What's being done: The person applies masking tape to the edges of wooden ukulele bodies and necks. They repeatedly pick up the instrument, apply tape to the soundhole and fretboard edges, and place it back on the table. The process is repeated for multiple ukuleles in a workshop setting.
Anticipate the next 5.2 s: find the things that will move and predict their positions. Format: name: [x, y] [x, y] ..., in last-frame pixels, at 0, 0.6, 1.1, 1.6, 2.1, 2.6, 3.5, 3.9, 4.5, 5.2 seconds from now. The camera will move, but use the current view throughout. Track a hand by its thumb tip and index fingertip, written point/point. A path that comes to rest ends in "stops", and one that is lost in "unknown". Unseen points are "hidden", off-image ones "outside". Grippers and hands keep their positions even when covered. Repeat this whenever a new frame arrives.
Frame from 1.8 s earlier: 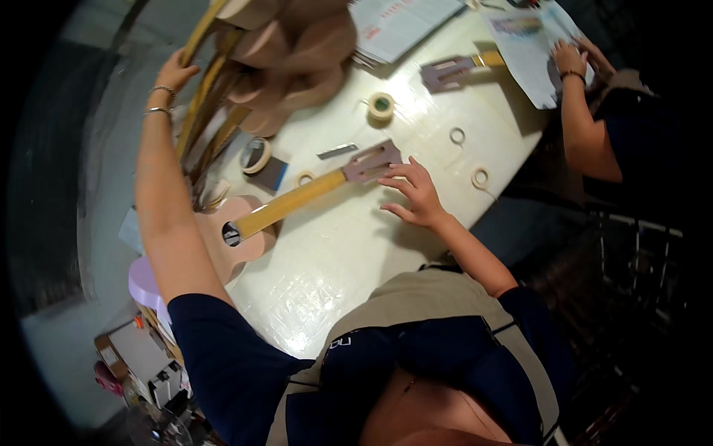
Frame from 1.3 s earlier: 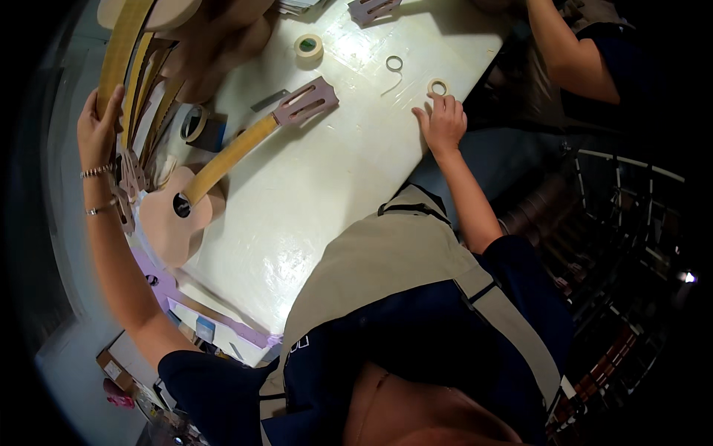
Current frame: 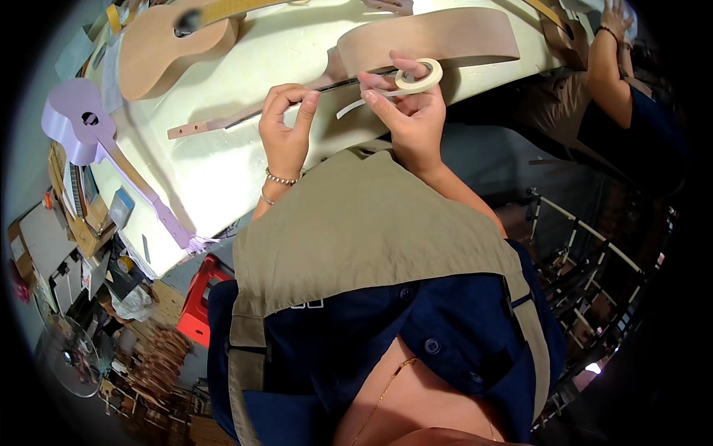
unpainted wooden ukulele: [368, 54] [368, 54] [368, 54] [368, 54] [368, 54] [368, 54] [426, 33] outside outside outside
thin roll of masking tape: [418, 75] [461, 91] [534, 73] [532, 74] [522, 73] [518, 72] [489, 65] [614, 59] [608, 59] [647, 90]
left hand: [318, 98]/[313, 95] [303, 129]/[300, 130] [229, 130]/[232, 131] [224, 134]/[217, 128] [242, 140]/[247, 119] [324, 103]/[340, 87] [422, 51]/outside unknown
right hand: [369, 94]/[394, 58] [428, 100]/[475, 60] [516, 68]/[542, 61] [514, 69]/[540, 63] [499, 67]/[528, 59] [498, 66]/[526, 59] [462, 57]/[493, 57] [543, 30]/[619, 22] unknown

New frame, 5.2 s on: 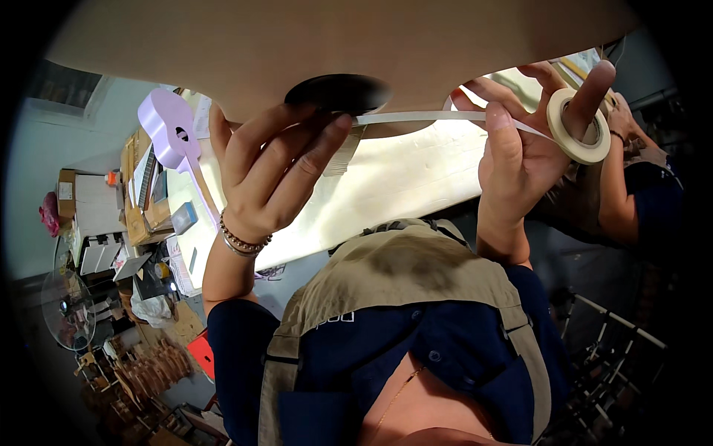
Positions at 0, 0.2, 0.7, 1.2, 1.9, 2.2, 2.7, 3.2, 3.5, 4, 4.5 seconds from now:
unpainted wooden ukulele: [343, 95] [342, 96] [324, 99] [210, 144] [313, 164] [315, 167] [315, 167] [322, 170] [325, 170] [334, 165] [357, 156]
thin roll of masking tape: [578, 125] [577, 122] [574, 107] [302, 151] [379, 162] [392, 176] [391, 173] [486, 165] [484, 166] stops
left hand: [323, 142]/[343, 120] [325, 144]/[343, 118] [336, 142]/[347, 121] [220, 179]/[200, 176] [322, 189]/[307, 190] [323, 194]/[308, 196] [310, 202]/[310, 196] [306, 204]/[305, 196] [325, 206]/[325, 189] [352, 206]/[364, 181] [429, 192]/[444, 172]
right hand: [491, 115]/[597, 69] [493, 111]/[600, 67] [486, 102]/[565, 47] [275, 193]/[271, 132] [359, 186]/[363, 138] [376, 178]/[376, 154] [376, 178]/[377, 154] [475, 163]/[489, 147] [469, 167]/[486, 150] [465, 170]/[480, 153] [462, 168]/[478, 152]

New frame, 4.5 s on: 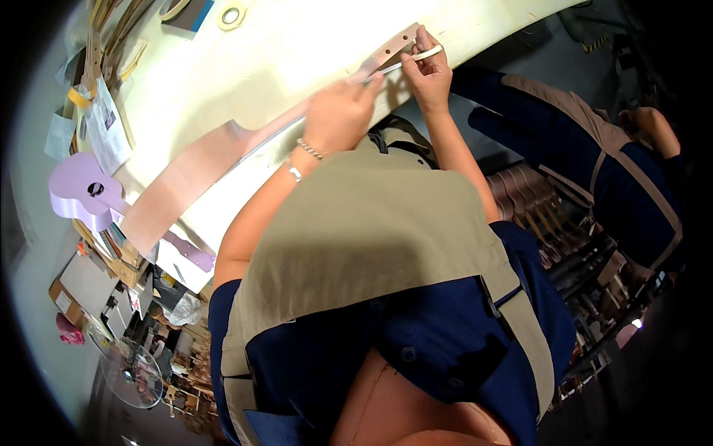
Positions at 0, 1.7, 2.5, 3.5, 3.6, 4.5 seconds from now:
unpainted wooden ukulele: [228, 145] [212, 164] [157, 92] stops
unpainted wooden ukulele: hidden hidden hidden outside [263, 5] [304, 60]
thin roll of masking tape: [427, 52] [451, 32] [451, 32] [455, 46] [465, 54] [357, 90]
left hand: [364, 104]/[375, 73] [310, 110]/[294, 89] unknown
right hand: [401, 56]/[417, 29] [363, 87]/[352, 44] [307, 18]/outside [460, 49]/[452, 50] [469, 58]/[457, 57] [309, 120]/[326, 74]

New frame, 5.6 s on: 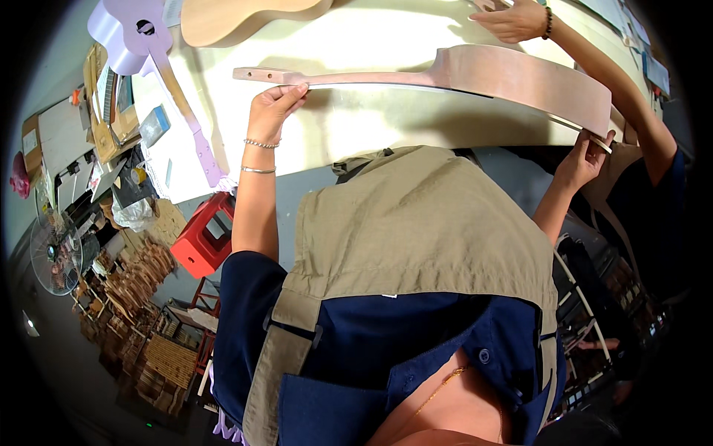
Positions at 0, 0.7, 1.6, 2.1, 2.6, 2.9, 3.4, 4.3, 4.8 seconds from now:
unpainted wooden ukulele: [459, 69] [459, 69] [459, 69] [540, 83] [589, 93] [475, 92] [472, 92] [548, 75] [476, 9]
thin roll of masking tape: [599, 144] [593, 140] [579, 131] [558, 120] [680, 233] [684, 260] [682, 270] hidden hidden
left hand: [300, 87]/[303, 89] [305, 102]/[312, 84] [420, 94]/[441, 90] [525, 104]/[578, 61] unknown
right hand: [585, 132]/[609, 133] [575, 125]/[603, 128] [560, 116]/[588, 119] [540, 103]/[565, 114] unknown

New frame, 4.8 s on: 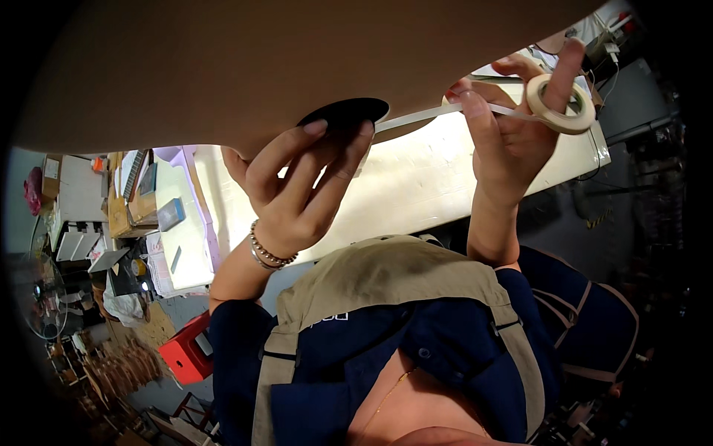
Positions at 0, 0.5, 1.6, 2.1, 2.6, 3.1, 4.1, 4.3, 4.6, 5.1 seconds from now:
unpainted wooden ukulele: [343, 111] [246, 137] [324, 178] [322, 183] [322, 182] [319, 182] [315, 178] [317, 182] [293, 186] [304, 194]
thin roll of masking tape: [560, 104] [341, 146] [396, 186] [493, 197] [485, 193] [482, 193] [481, 225] [500, 210] [494, 184] [494, 184]
left hand: [347, 151]/[363, 137] [256, 167]/[235, 158] [319, 205]/[310, 200] [308, 208]/[310, 199] [330, 212]/[334, 195] [363, 212]/[386, 189] [436, 195]/[429, 195] [415, 199]/[414, 183] [387, 194]/[383, 184] [404, 201]/[403, 184]
right hand: [468, 100]/[562, 51] [314, 183]/[317, 123] [382, 189]/[382, 166] [474, 192]/[492, 179] [468, 190]/[487, 176] [464, 190]/[482, 176] [469, 212]/[479, 209] [488, 207]/[494, 203] [444, 200]/[457, 161] [424, 201]/[428, 166]

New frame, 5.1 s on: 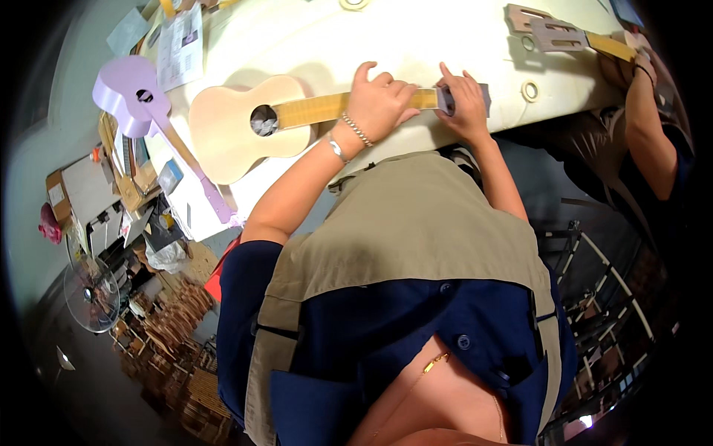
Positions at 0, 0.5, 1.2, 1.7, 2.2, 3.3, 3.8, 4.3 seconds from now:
unpainted wooden ukulele: [292, 115] [298, 112] [255, 28] stops
thin roll of masking tape: [530, 91] [530, 91] [530, 91] [530, 92] [507, 138] hidden [571, 93] [570, 96]
left hand: [411, 111]/[408, 90] [239, 125]/[230, 109] unknown
right hand: [439, 106]/[440, 65] [445, 102]/[439, 61] [420, 71]/[427, 52] [515, 91]/[524, 94] [497, 141]/[491, 127] [448, 122]/[481, 87] [550, 89]/[577, 76] [547, 90]/[575, 78]

